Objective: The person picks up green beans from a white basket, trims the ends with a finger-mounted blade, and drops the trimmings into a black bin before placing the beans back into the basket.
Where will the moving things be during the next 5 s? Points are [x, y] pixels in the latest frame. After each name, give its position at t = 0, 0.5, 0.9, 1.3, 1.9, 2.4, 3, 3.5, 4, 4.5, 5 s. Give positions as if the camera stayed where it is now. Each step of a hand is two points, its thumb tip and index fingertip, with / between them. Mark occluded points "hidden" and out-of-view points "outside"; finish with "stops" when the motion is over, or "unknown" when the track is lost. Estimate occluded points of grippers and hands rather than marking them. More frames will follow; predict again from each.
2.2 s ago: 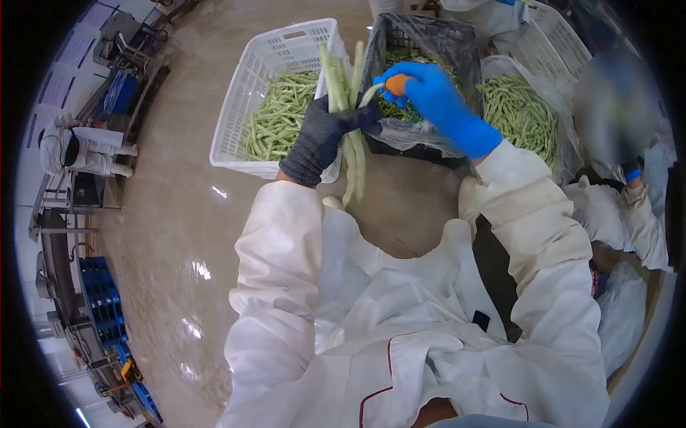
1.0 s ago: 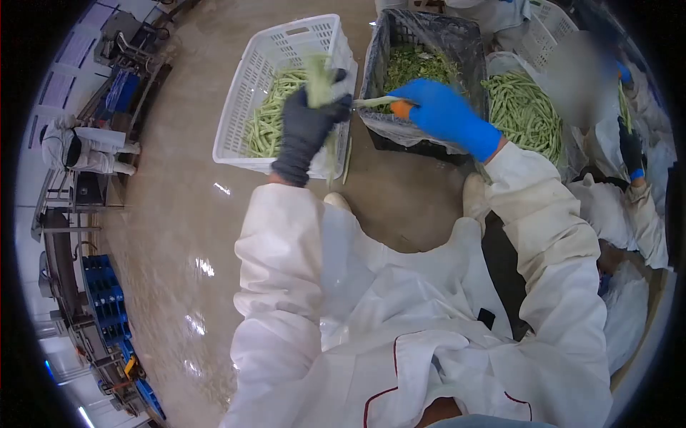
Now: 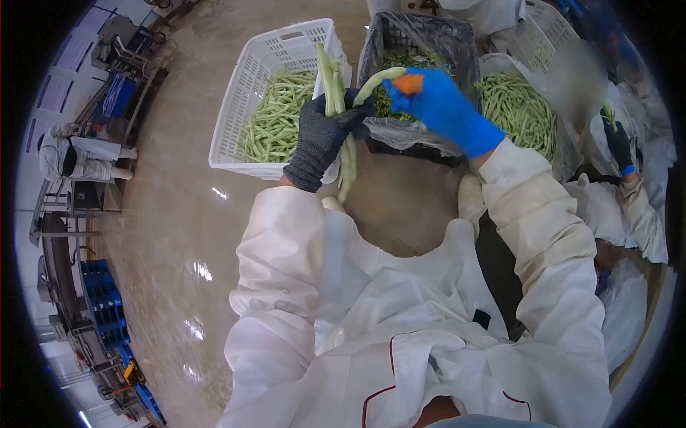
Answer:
bunch of green beans: [339, 112] [248, 116] [346, 115] [342, 114] [367, 114] [287, 101] [361, 106] [358, 101] [237, 89] [255, 138] [213, 152]
thin green bean: [342, 165] [342, 165] [342, 165] [342, 165] [342, 165] [342, 165] [342, 165] [342, 165] [342, 165] [342, 165] [361, 170]
left hand: [361, 109]/[359, 99] [260, 95]/[252, 88] [365, 122]/[359, 114] [368, 115]/[362, 108] [381, 122]/[378, 106] [279, 79]/[285, 57] [363, 109]/[359, 93] [366, 113]/[358, 101] [261, 88]/[245, 75] [272, 125]/[261, 113] [234, 133]/[229, 123]
right hand: [396, 90]/[386, 92] [428, 83]/[419, 64] [384, 87]/[368, 66] [403, 91]/[388, 76] [400, 89]/[391, 87] [407, 101]/[390, 85] [387, 108]/[382, 99] [403, 101]/[389, 92] [446, 91]/[446, 80] [350, 186]/[346, 183] [372, 189]/[374, 187]

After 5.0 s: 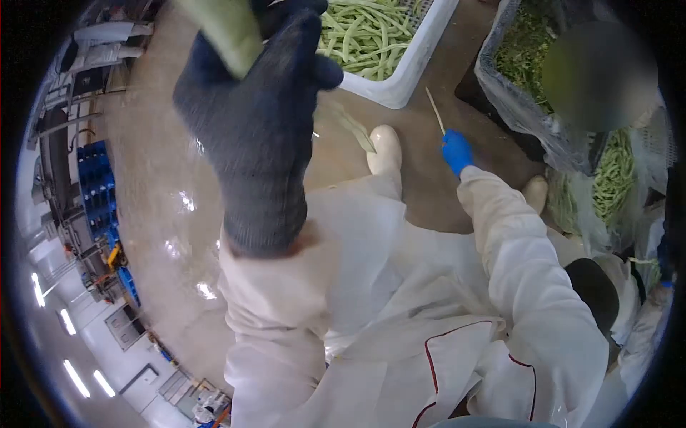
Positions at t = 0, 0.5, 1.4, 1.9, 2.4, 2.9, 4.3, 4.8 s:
bunch of green beans: [244, 53] [511, 94] [597, 69] [569, 62] [482, 19] outside [613, 116] [598, 85]
thin green bean: [436, 112] [531, 108] [593, 56] [572, 85] hidden hidden hidden hidden
left hand: [325, 16]/outside [529, 118]/[530, 80] unknown
right hand: [442, 140]/[443, 138] [576, 166]/[568, 144] [635, 197]/[621, 167] [608, 216]/[602, 199] [634, 141]/[640, 119] [602, 157]/[586, 154] [628, 160]/[615, 150] [640, 140]/[646, 113]

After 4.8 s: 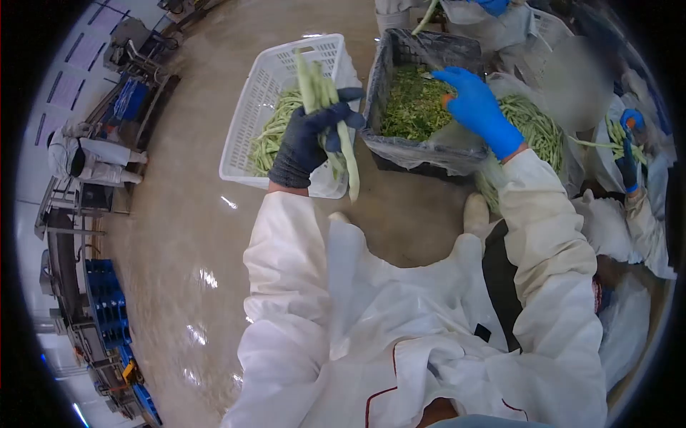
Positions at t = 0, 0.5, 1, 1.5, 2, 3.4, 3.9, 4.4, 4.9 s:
bunch of green beans: [326, 116] [374, 127] [334, 108] [308, 108] [354, 109] [256, 121] [311, 107] [359, 122] [343, 128]
left hand: [342, 107]/[353, 97] [393, 140]/[391, 135] [358, 104]/[359, 87] [306, 86]/[320, 74] [372, 122]/[366, 104] [250, 98]/[252, 90] [326, 89]/[325, 70] [381, 114]/[388, 110] [365, 123]/[367, 122]
right hand: [446, 96]/[437, 75] [417, 122]/[411, 111] [423, 118]/[404, 111] [411, 119]/[401, 120] [419, 118]/[413, 113] [432, 105]/[430, 91] [385, 140]/[370, 127] [411, 115]/[405, 106] [474, 60]/[472, 44]

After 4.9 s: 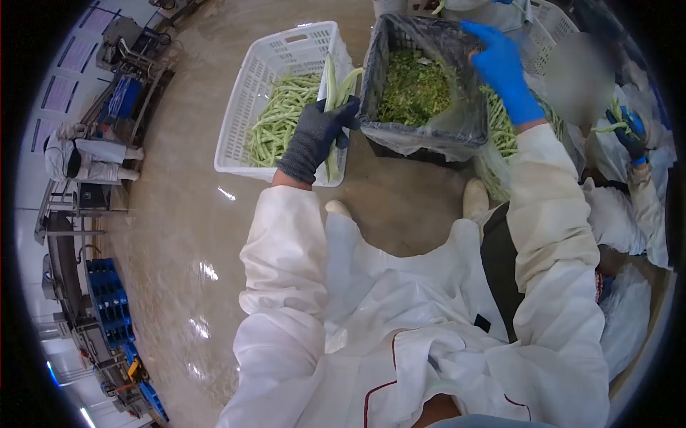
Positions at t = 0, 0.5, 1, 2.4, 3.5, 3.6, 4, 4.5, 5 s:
bunch of green beans: [333, 112] [359, 105] [377, 136] [227, 112] [237, 94] [287, 91] [312, 82] [331, 77] [344, 101]
left hand: [355, 106]/[359, 106] [380, 109]/[374, 103] [380, 154]/[383, 140] [239, 104]/[230, 106] [245, 73]/[237, 60] [288, 70]/[286, 50] [317, 62]/[318, 38] [341, 67]/[344, 61] [373, 108]/[377, 101]
right hand: [470, 40]/[468, 24] [416, 91]/[412, 91] [420, 143]/[410, 142] [442, 95]/[435, 81] [433, 95]/[422, 82] [420, 98]/[404, 83] [396, 124]/[377, 124] [397, 121]/[385, 114] [416, 88]/[400, 67]

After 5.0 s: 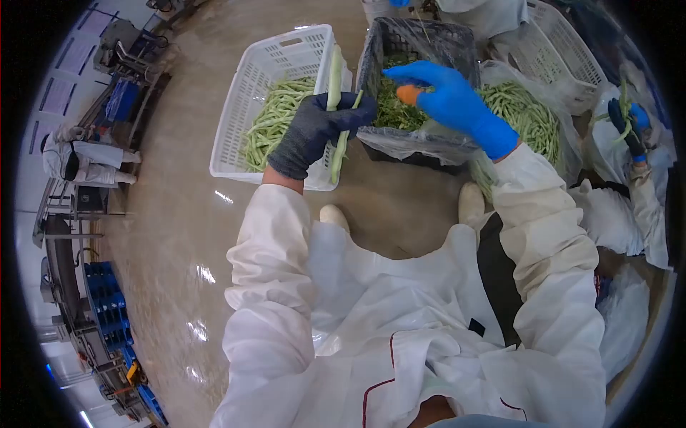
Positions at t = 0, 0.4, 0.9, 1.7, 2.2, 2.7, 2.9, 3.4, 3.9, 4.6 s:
bunch of green beans: [337, 107] [364, 120] [228, 116] hidden hidden hidden hidden hidden hidden hidden
curved green bean: hidden hidden hidden hidden hidden [239, 90] [310, 103] [368, 118] [335, 68] [367, 95]
left hand: [365, 114]/[370, 106] [386, 136]/[380, 123] [242, 114]/[228, 113] [278, 134]/[276, 130] [260, 130]/[255, 132] [245, 102]/[253, 95] [311, 118]/[322, 112] [365, 127]/[366, 111] [347, 90]/[347, 75] [294, 78]/[287, 70]
right hand: [408, 93]/[392, 72] [398, 113]/[389, 103] [438, 109]/[427, 88] [427, 129]/[412, 117] [428, 130]/[415, 119] [401, 105]/[385, 87] [383, 90]/[366, 63] [411, 112]/[398, 100] [405, 118]/[396, 118] [408, 99]/[407, 95]

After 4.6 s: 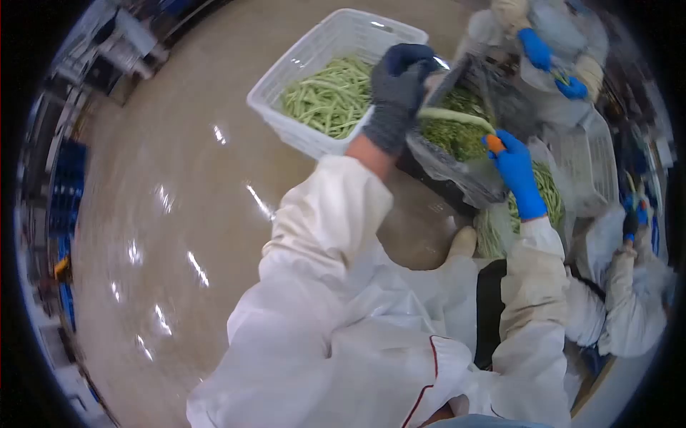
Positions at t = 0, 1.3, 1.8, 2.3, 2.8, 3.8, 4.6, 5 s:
curved green bean: [456, 117] [428, 129] [430, 120] [426, 124] hidden hidden hidden hidden
left hand: [437, 69]/[435, 58] [441, 112]/[440, 106] [432, 91]/[437, 86] [421, 96]/[422, 88] [313, 89]/[312, 85] [317, 74]/[312, 68] [318, 93]/[314, 86] [300, 85]/[295, 84]
right hand: [488, 140]/[486, 136] [489, 127]/[484, 104] [479, 147]/[476, 141] [427, 167]/[426, 160] [461, 211]/[460, 208] [460, 216]/[458, 209] [461, 216]/[459, 208] [461, 219]/[453, 207]

